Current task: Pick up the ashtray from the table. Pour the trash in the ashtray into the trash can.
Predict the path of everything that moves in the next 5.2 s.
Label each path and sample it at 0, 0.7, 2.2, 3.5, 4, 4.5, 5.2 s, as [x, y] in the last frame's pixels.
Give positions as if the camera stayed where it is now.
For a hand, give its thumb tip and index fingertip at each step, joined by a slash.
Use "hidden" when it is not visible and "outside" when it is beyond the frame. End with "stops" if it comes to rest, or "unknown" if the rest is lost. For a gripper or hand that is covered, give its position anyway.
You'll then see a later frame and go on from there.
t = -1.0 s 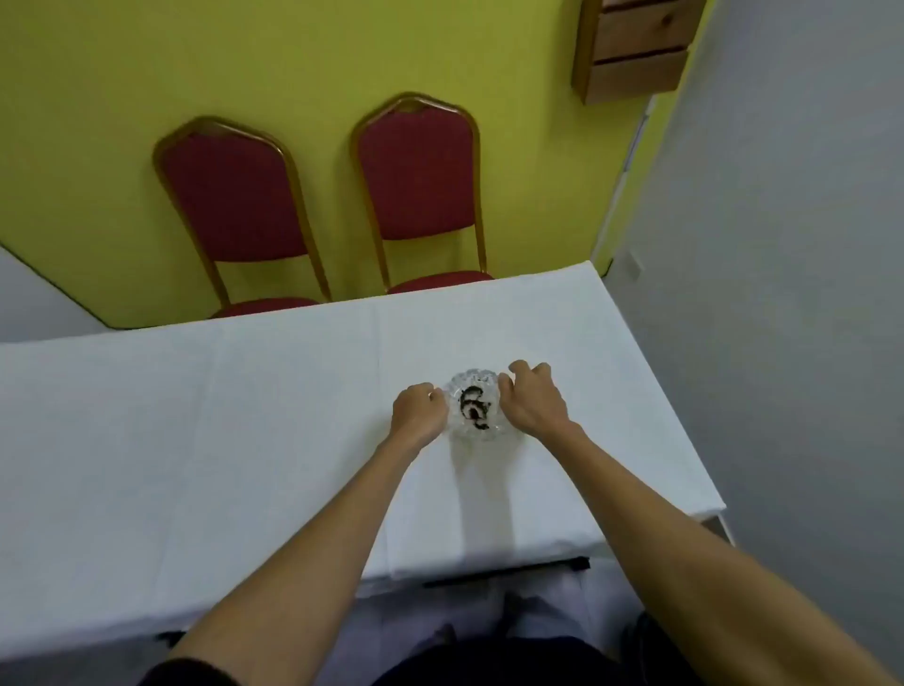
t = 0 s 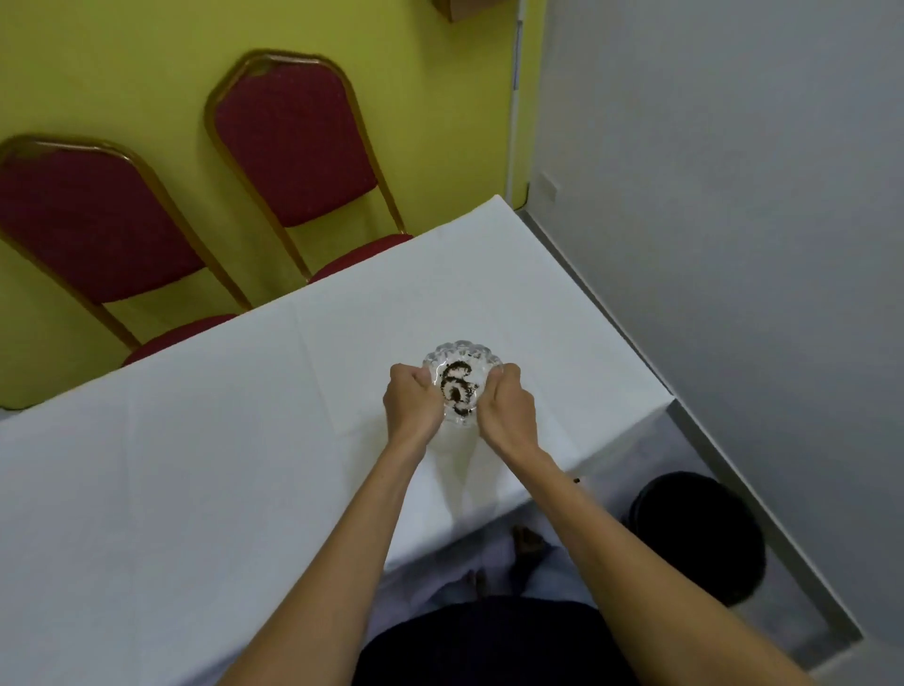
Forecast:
clear glass ashtray: [460, 380] [770, 545] [688, 542] [691, 539] [683, 538] [673, 528] [672, 519]
dark trash scraps: [458, 388] [771, 552] hidden hidden hidden hidden hidden
left hand: [419, 369]/[425, 381] [743, 489]/[721, 498] [665, 516]/[664, 491] [686, 535]/[686, 529] [679, 512]/[667, 524] [667, 507]/[672, 489] [660, 506]/[666, 486]
right hand: [499, 368]/[492, 386] [861, 578]/[806, 560] [719, 544]/[714, 534] [722, 536]/[701, 535] [714, 539]/[702, 545] [714, 537]/[685, 538] [709, 533]/[677, 528]

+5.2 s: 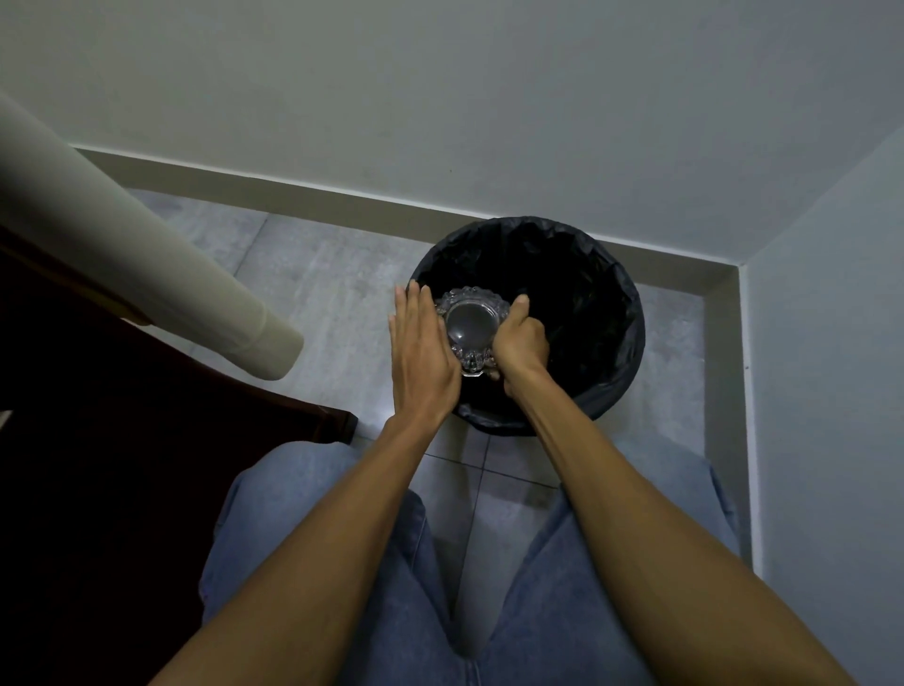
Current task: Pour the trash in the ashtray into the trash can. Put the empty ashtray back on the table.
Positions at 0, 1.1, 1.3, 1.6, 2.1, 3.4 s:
clear glass ashtray: [472, 330] [473, 287] [493, 219] hidden hidden hidden
left hand: [432, 321]/[416, 286] [434, 259]/[442, 276] [454, 187]/[491, 222] outside unknown
right hand: [525, 296]/[490, 336] [469, 269]/[510, 289] [483, 211]/[546, 231] unknown

